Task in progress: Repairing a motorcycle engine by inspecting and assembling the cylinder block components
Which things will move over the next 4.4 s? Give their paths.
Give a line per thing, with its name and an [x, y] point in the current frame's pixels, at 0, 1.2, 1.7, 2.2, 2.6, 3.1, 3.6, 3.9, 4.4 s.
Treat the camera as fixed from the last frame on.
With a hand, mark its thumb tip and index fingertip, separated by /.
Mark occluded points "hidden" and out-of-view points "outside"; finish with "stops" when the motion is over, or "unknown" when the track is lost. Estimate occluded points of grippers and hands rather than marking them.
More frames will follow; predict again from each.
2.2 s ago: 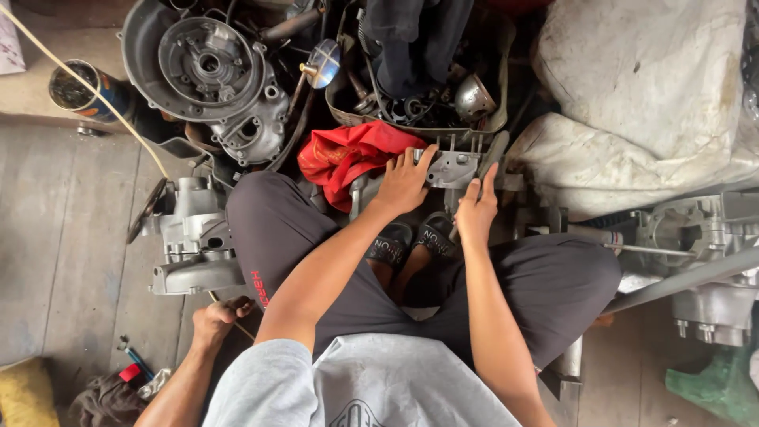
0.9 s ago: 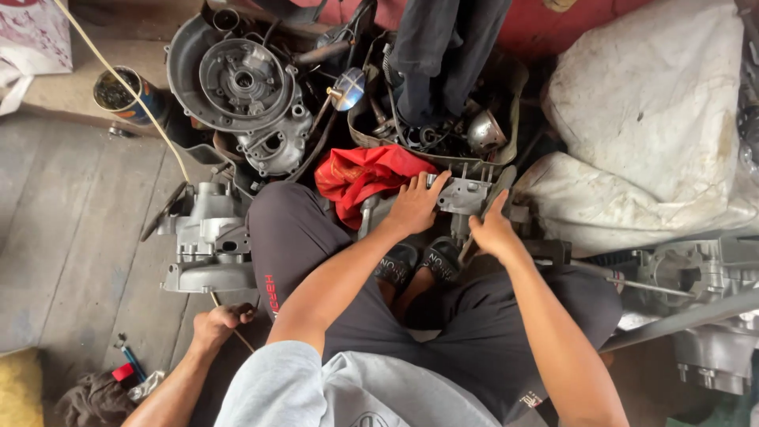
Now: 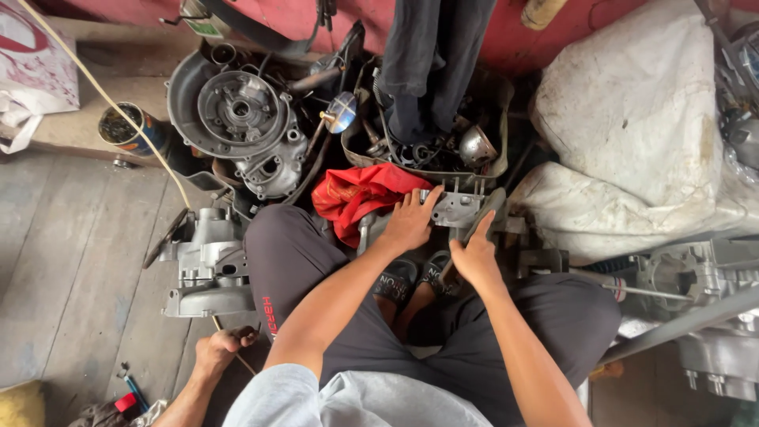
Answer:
flat metal file: [477, 230] [476, 246] [477, 246] [475, 249] [481, 236] [470, 243] [482, 239] [479, 239] [480, 227]
right hand: [451, 243]/[491, 213] [454, 257]/[493, 230] [462, 257]/[495, 229] [460, 262]/[489, 229] [469, 251]/[496, 219] [454, 251]/[485, 221] [472, 234]/[496, 223] [465, 240]/[489, 228] [468, 227]/[493, 211]

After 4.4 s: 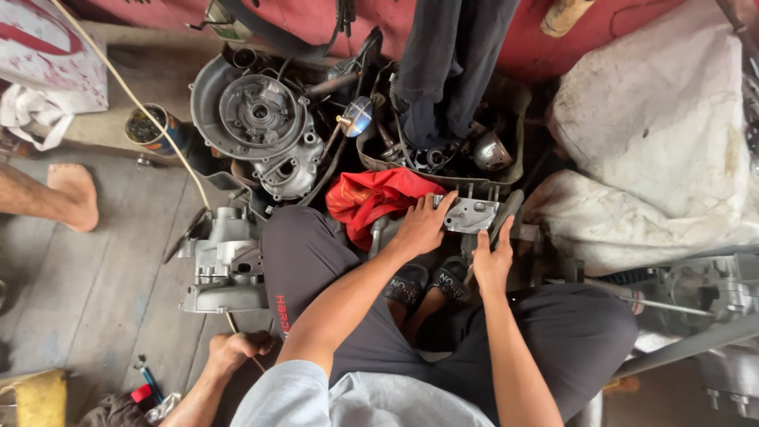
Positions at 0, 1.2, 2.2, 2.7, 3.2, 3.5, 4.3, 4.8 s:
flat metal file: [495, 234] [491, 241] [491, 236] [491, 241] [484, 251] [483, 251] [497, 242] [494, 238]
right hand: [482, 233]/[508, 218] [474, 255]/[510, 225] [465, 245]/[508, 215] [474, 247]/[508, 224] [465, 258]/[501, 238] [465, 256]/[502, 237] [484, 253]/[506, 234] [476, 262]/[504, 227]

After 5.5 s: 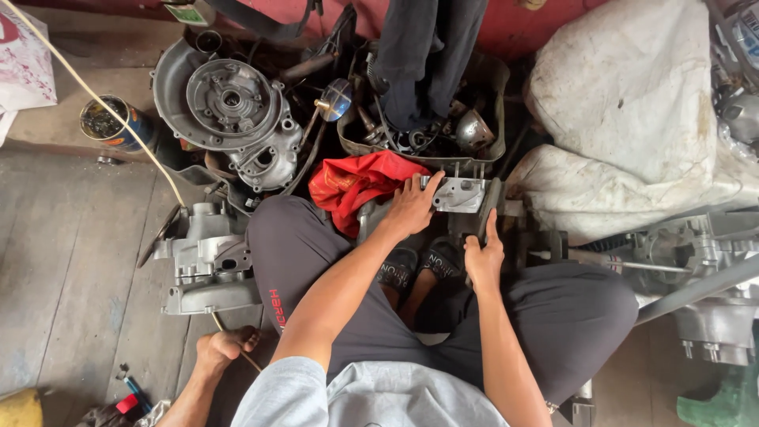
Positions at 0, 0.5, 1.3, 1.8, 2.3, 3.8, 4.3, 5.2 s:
left hand: [430, 211]/[441, 172] [428, 212]/[439, 173] [430, 213]/[441, 173] [433, 214]/[441, 170] [432, 211]/[440, 171] [454, 217]/[442, 174] [453, 208]/[442, 175] [455, 209]/[442, 175]

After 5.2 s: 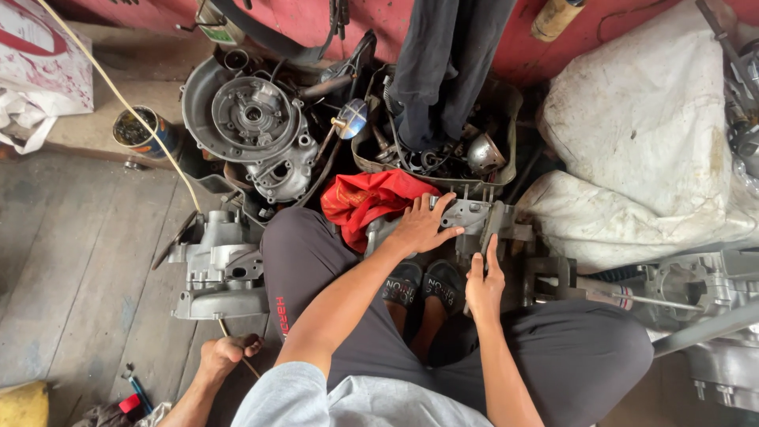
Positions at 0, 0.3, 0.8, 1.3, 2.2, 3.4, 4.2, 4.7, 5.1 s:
flat metal file: [484, 253] [484, 253] [490, 253] [484, 253] [501, 252] [480, 259] [502, 268] [485, 266] [485, 274]
right hand: [482, 259]/[495, 242] [479, 260]/[495, 242] [486, 254]/[503, 237] [479, 260]/[494, 239] [499, 252]/[517, 236] [475, 261]/[491, 243] [487, 266]/[517, 246] [483, 265]/[495, 250] [488, 270]/[493, 253]

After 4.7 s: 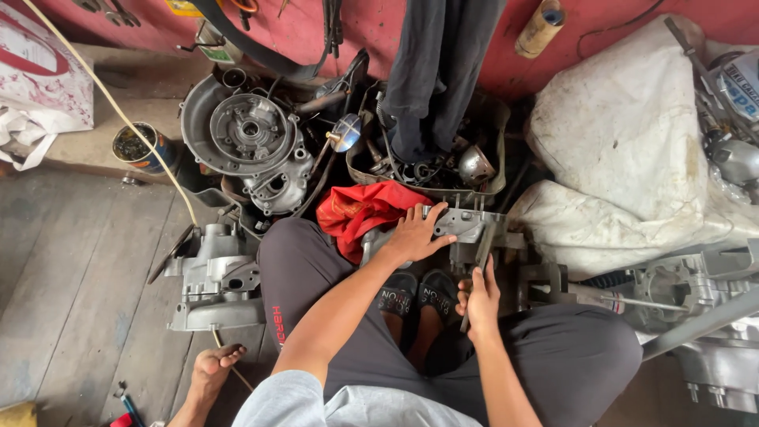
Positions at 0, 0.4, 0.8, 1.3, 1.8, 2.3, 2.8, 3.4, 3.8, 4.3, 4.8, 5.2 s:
flat metal file: [479, 272] [479, 280] [489, 276] [474, 281] [472, 278] [473, 279] [476, 279] [472, 279] [469, 279] [466, 270] [490, 236] [484, 261]
right hand: [477, 270]/[489, 256] [482, 275]/[487, 259] [490, 274]/[504, 257] [477, 277]/[484, 263] [476, 276]/[481, 262] [477, 275]/[481, 261] [475, 277]/[482, 260] [473, 276]/[477, 259] [468, 275]/[477, 258] [461, 272]/[482, 254] [488, 232]/[500, 223] [480, 259]/[495, 245]

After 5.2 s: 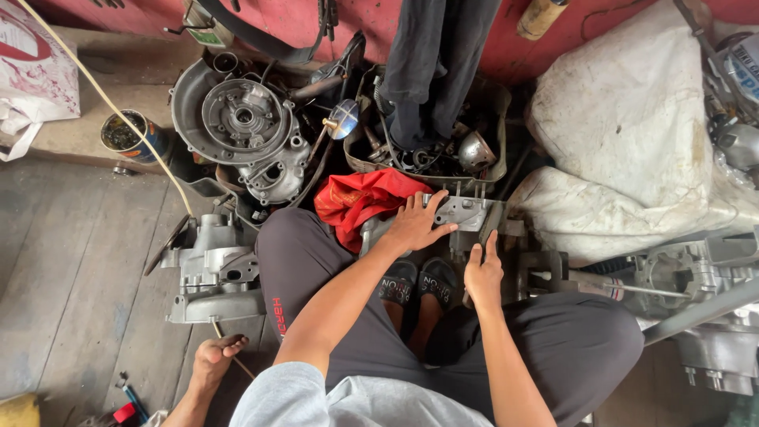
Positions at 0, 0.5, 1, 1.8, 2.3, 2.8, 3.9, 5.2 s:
flat metal file: [484, 250] [486, 245] [489, 228] [485, 216] [476, 250] [487, 225] [495, 213] [485, 220]
right hand: [480, 248]/[495, 234] [480, 242]/[497, 229] [468, 240]/[504, 212] [468, 241]/[498, 198] [457, 273]/[488, 233] [477, 250]/[495, 204] [491, 231]/[502, 192] [480, 241]/[493, 197]

